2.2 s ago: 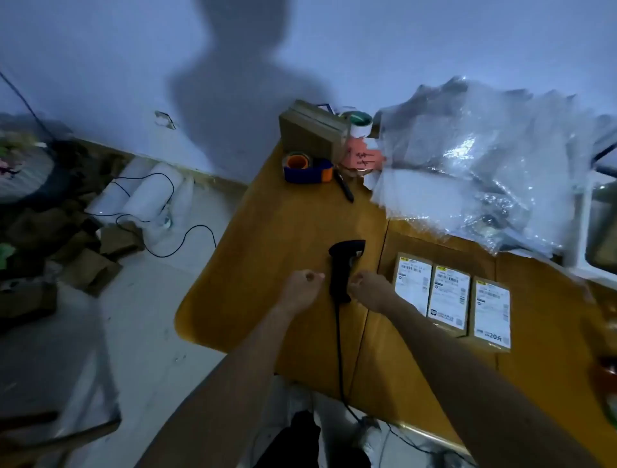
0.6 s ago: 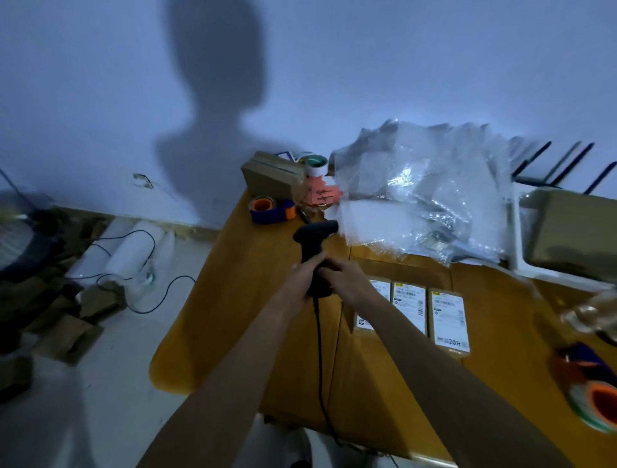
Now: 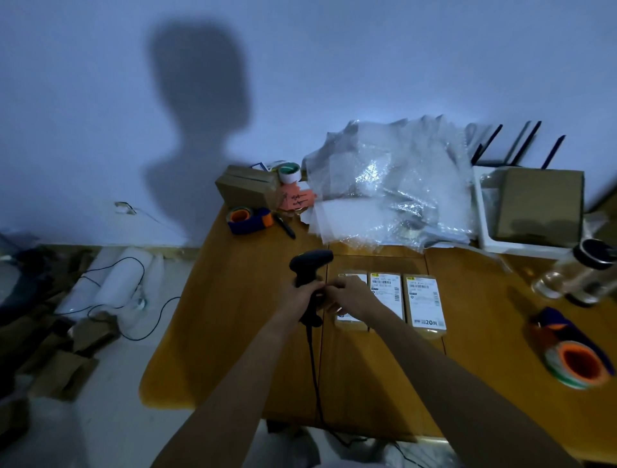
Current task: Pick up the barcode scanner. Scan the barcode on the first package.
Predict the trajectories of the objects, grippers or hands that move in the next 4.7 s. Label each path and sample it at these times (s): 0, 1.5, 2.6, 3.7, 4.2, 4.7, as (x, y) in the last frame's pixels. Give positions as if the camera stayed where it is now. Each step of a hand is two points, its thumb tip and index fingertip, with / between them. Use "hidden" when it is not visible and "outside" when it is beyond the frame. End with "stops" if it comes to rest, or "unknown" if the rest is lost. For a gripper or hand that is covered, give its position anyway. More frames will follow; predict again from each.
black barcode scanner: (308, 278) (316, 299) (291, 312) (295, 290) (310, 274) (317, 272)
small cardboard package with white label: (351, 295) (351, 295) (330, 311) (333, 283) (353, 268) (364, 272)
left hand: (324, 284)/(323, 282) (327, 307)/(326, 305) (303, 321)/(304, 323) (311, 298)/(313, 300) (328, 281)/(327, 282) (335, 281)/(334, 280)
right hand: (327, 289)/(322, 295) (347, 312)/(356, 302) (331, 328)/(335, 316) (333, 304)/(348, 294) (350, 278)/(358, 277) (354, 284)/(364, 280)

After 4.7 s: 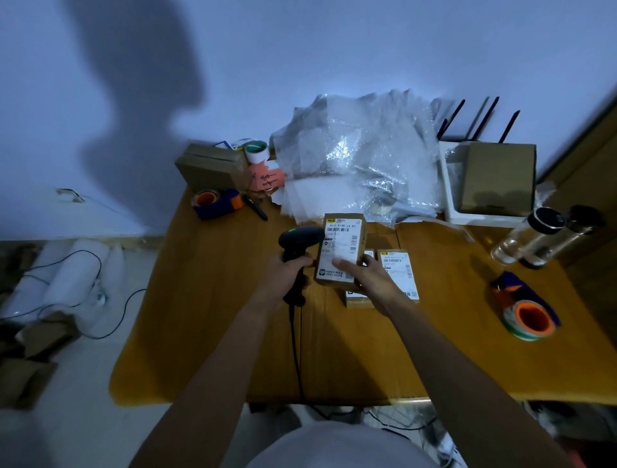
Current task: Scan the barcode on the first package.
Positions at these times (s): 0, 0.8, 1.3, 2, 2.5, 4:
black barcode scanner: (295, 253) (284, 227) (287, 237) (290, 242) (292, 241) (253, 266)
small cardboard package with white label: (341, 250) (355, 227) (362, 230) (364, 232) (365, 234) (305, 279)
left hand: (313, 260)/(312, 259) (306, 231)/(303, 235) (309, 241)/(305, 248) (313, 249)/(306, 258) (314, 247)/(308, 259) (275, 266)/(270, 276)
right hand: (333, 262)/(341, 258) (339, 241)/(353, 230) (346, 246)/(364, 228) (348, 249)/(366, 230) (350, 251)/(369, 233) (310, 298)/(312, 298)

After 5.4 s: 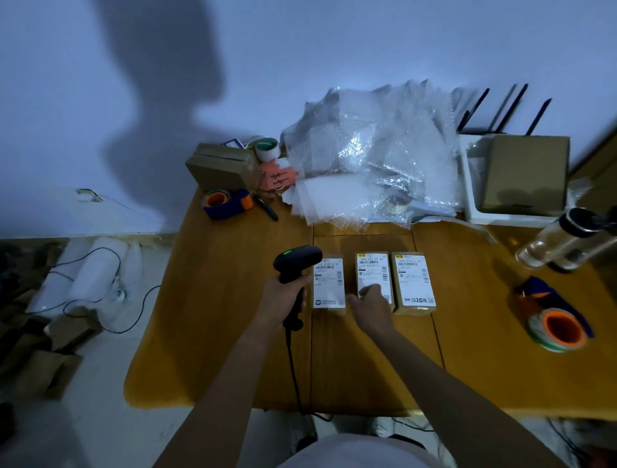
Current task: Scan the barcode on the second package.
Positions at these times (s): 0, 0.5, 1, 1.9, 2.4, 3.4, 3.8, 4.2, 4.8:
black barcode scanner: (291, 274) (307, 278) (302, 280) (294, 282) (294, 281) (302, 284) (305, 266) (312, 231) (318, 214)
small cardboard package with white label: (373, 278) (373, 278) (373, 278) (364, 276) (366, 277) (363, 297) (370, 281) (386, 241) (405, 198)
left hand: (311, 279)/(308, 287) (326, 285)/(321, 293) (321, 287)/(318, 294) (314, 286)/(310, 294) (315, 287)/(311, 295) (321, 290)/(318, 294) (325, 273)/(322, 280) (335, 239)/(329, 257) (347, 221)/(341, 232)
right hand: (350, 297)/(359, 295) (367, 294)/(386, 274) (359, 294)/(385, 269) (348, 297)/(385, 271) (351, 295)/(389, 275) (356, 316)/(375, 310) (370, 299)/(391, 284) (380, 261)/(382, 252) (388, 206)/(390, 205)

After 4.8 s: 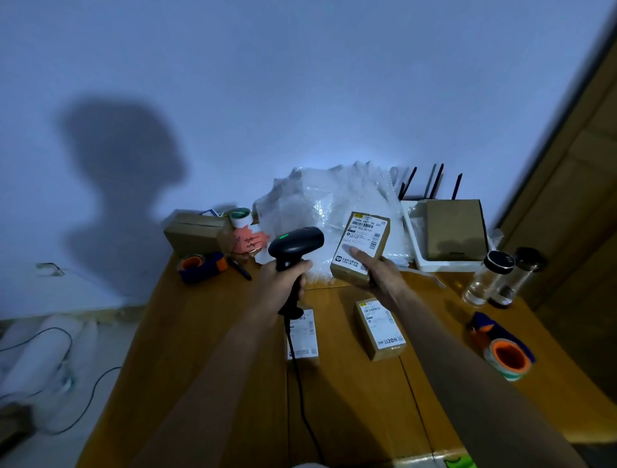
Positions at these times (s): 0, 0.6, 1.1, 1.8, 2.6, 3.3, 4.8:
black barcode scanner: (288, 260) (290, 267) (288, 271) (289, 274) (282, 290) (274, 307) (273, 314)
small cardboard package with white label: (361, 248) (357, 253) (361, 256) (366, 258) (349, 291) (338, 319) (332, 328)
left hand: (312, 264)/(308, 274) (312, 271)/(307, 285) (311, 275)/(303, 292) (313, 278)/(304, 294) (303, 293)/(298, 304) (295, 309)/(292, 320) (293, 316)/(291, 323)
right hand: (346, 252)/(349, 253) (341, 268)/(352, 256) (348, 272)/(365, 257) (353, 274)/(367, 261) (343, 296)/(348, 296) (341, 327)/(340, 333) (336, 337)/(348, 339)

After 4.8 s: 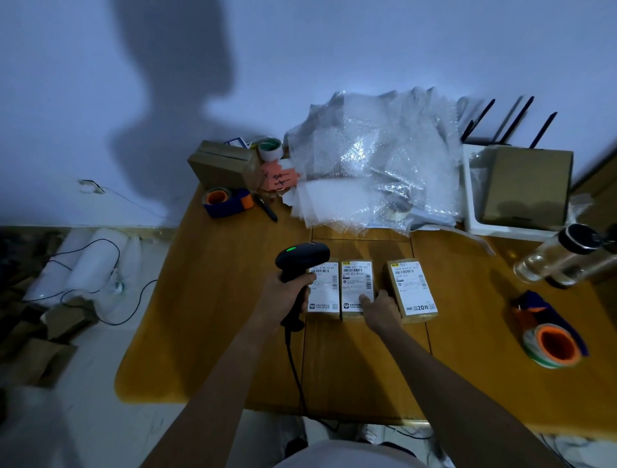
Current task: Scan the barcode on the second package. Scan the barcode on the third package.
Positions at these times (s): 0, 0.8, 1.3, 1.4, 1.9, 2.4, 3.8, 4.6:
black barcode scanner: (294, 272) (323, 270) (322, 271) (321, 273) (315, 271) (318, 252) (306, 236) (314, 237)
small cardboard package with label marked 20: (412, 289) (412, 289) (406, 288) (405, 287) (409, 293) (420, 286) (410, 228) (416, 236)
left hand: (316, 276)/(313, 284) (343, 278)/(338, 285) (343, 280)/(336, 287) (343, 279)/(336, 287) (337, 279)/(331, 287) (341, 261)/(332, 271) (335, 243)/(331, 253) (341, 245)/(334, 256)
right hand: (360, 296)/(372, 297) (404, 294)/(425, 279) (396, 303)/(426, 292) (396, 303)/(426, 292) (389, 307)/(422, 311) (400, 294)/(406, 299) (405, 227)/(396, 229) (404, 239)/(423, 233)

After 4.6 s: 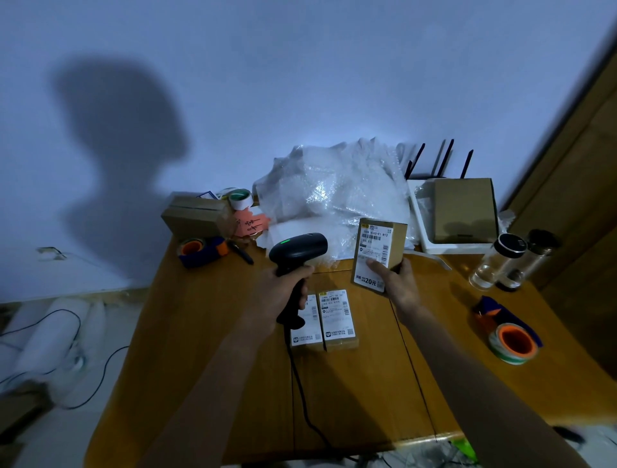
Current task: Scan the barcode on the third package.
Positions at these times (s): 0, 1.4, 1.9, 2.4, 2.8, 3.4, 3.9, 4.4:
black barcode scanner: (290, 266) (289, 275) (283, 292) (283, 299) (282, 302) (274, 308) (258, 309) (250, 309)
small cardboard package with label marked 20: (378, 256) (378, 270) (381, 306) (378, 314) (377, 314) (371, 314) stops
left hand: (315, 270)/(310, 281) (313, 279)/(308, 288) (306, 295)/(303, 304) (306, 302)/(303, 306) (304, 304)/(302, 308) (296, 310)/(296, 318) (277, 309)/(278, 313) (257, 307)/(264, 310)
right hand: (369, 261)/(385, 254) (373, 275)/(384, 280) (382, 312)/(388, 320) (384, 321)/(395, 324) (382, 323)/(390, 327) (379, 321)/(391, 323) (313, 316)/(312, 317) (261, 341)/(262, 342)

